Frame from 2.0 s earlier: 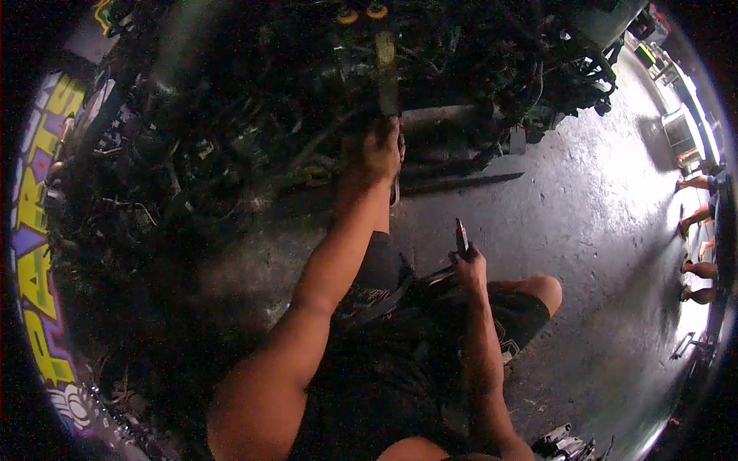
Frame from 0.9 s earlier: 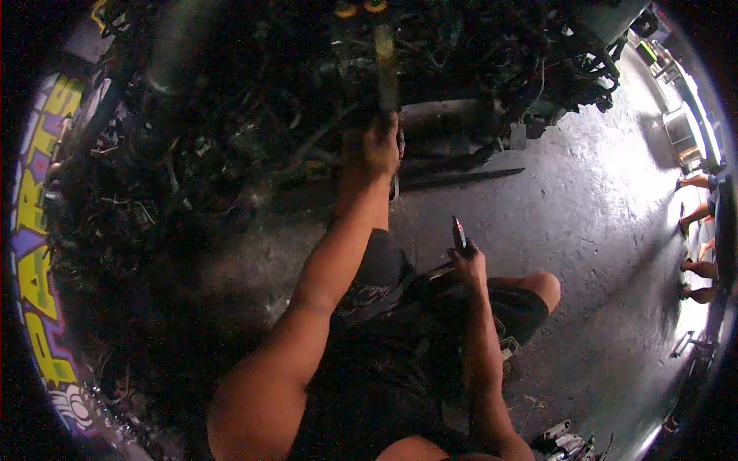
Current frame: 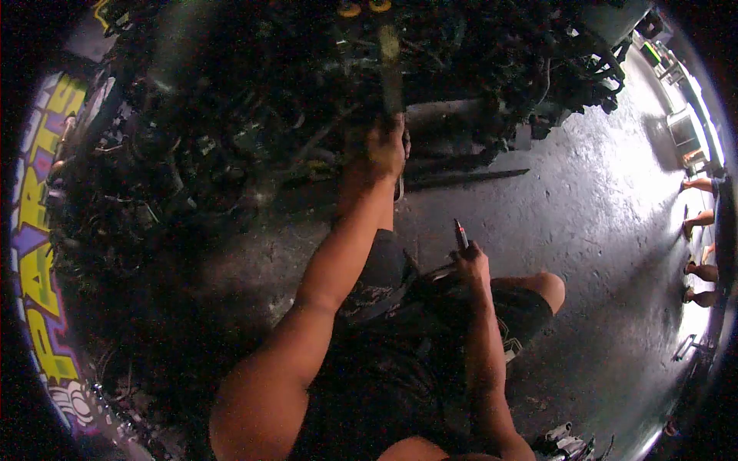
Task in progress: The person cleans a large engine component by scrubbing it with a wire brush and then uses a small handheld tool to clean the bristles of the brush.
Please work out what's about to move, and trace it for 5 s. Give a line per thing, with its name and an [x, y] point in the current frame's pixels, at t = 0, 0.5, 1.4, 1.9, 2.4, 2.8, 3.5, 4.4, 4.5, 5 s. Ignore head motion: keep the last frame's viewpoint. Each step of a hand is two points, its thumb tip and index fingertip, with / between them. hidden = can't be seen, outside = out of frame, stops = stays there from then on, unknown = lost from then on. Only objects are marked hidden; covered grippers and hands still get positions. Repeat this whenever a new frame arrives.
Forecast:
wooden-handled wire brush: [392, 78] [396, 78] [470, 78] [479, 161] [474, 162] [471, 174] [457, 193] [484, 178] [479, 179] [446, 215]
black utility knife with red slider: [462, 240] [462, 239] [464, 241] [494, 236] [499, 231] [508, 237] [473, 236] [484, 234] [486, 231] [493, 230]
left hand: [398, 111]/[405, 123] [405, 115]/[409, 123] [462, 105]/[450, 95] [460, 183]/[455, 166] [454, 188]/[442, 176] [453, 191]/[440, 183] [444, 202]/[431, 195] [462, 190]/[453, 177] [459, 190]/[451, 176] [434, 218]/[424, 209]
right hand: [453, 250]/[465, 250] [452, 251]/[463, 249] [457, 250]/[467, 245] [489, 244]/[491, 238] [492, 240]/[493, 243] [501, 241]/[501, 243] [469, 242]/[477, 241] [478, 239]/[483, 242] [481, 237]/[485, 239] [483, 238]/[487, 236]

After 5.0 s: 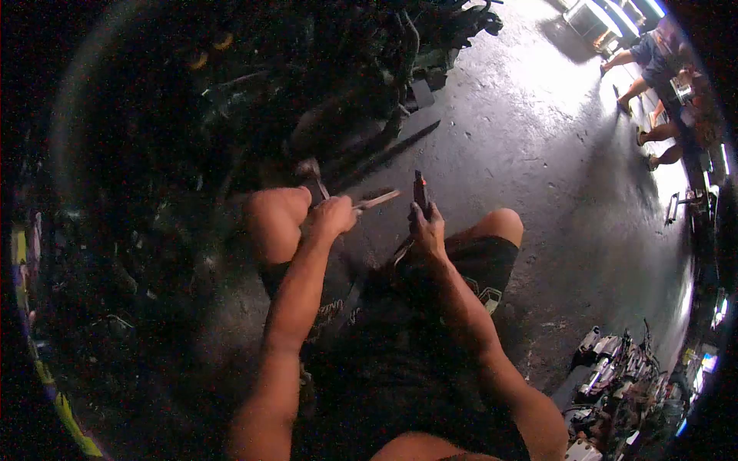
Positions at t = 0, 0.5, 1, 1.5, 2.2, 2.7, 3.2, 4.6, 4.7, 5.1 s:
wooden-handled wire brush: [367, 203] [377, 205] [378, 205] [376, 206] [375, 199] [374, 200] [379, 204] [379, 203] [379, 203] [382, 196]
black utility knife with red slider: [421, 195] [408, 211] [402, 212] [402, 214] [407, 199] stops
left hand: [357, 211]/[344, 207] [367, 211]/[354, 209] [372, 213]/[356, 210] [373, 215]/[358, 209] [365, 207]/[357, 203] [364, 210]/[358, 205] [367, 212]/[361, 208] [363, 213]/[360, 207] [364, 213]/[362, 207] [366, 206]/[361, 201]
right hand: [415, 207]/[418, 203] [401, 217]/[411, 214] [399, 227]/[410, 211] [399, 225]/[408, 214] [401, 208]/[405, 206] stops

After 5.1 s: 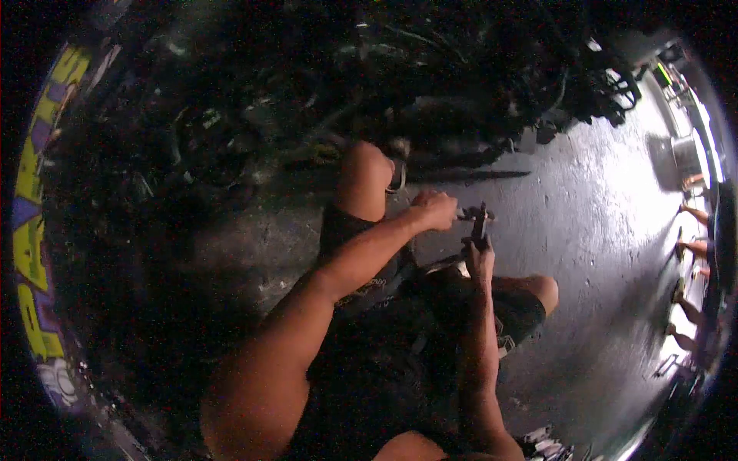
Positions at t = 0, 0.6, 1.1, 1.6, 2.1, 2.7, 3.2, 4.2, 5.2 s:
wooden-handled wire brush: [466, 216] [472, 193] [477, 181] [480, 184] [481, 179] stops
left hand: [447, 217]/[444, 209] [453, 202]/[449, 182] [458, 199]/[454, 182] [468, 190]/[454, 183] [469, 177]/[455, 191] [473, 184]/[461, 198] [473, 186]/[459, 200] [475, 190]/[459, 201] [468, 190]/[454, 197]

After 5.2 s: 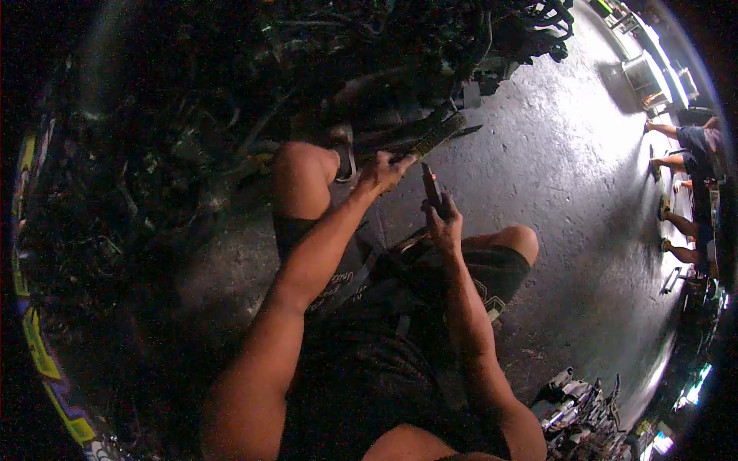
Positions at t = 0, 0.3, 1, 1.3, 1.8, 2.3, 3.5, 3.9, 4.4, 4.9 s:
wooden-handled wire brush: [428, 142] [427, 142] [428, 144] [427, 145] [425, 144] [423, 143] [430, 148] [431, 146] [428, 145] [412, 140]

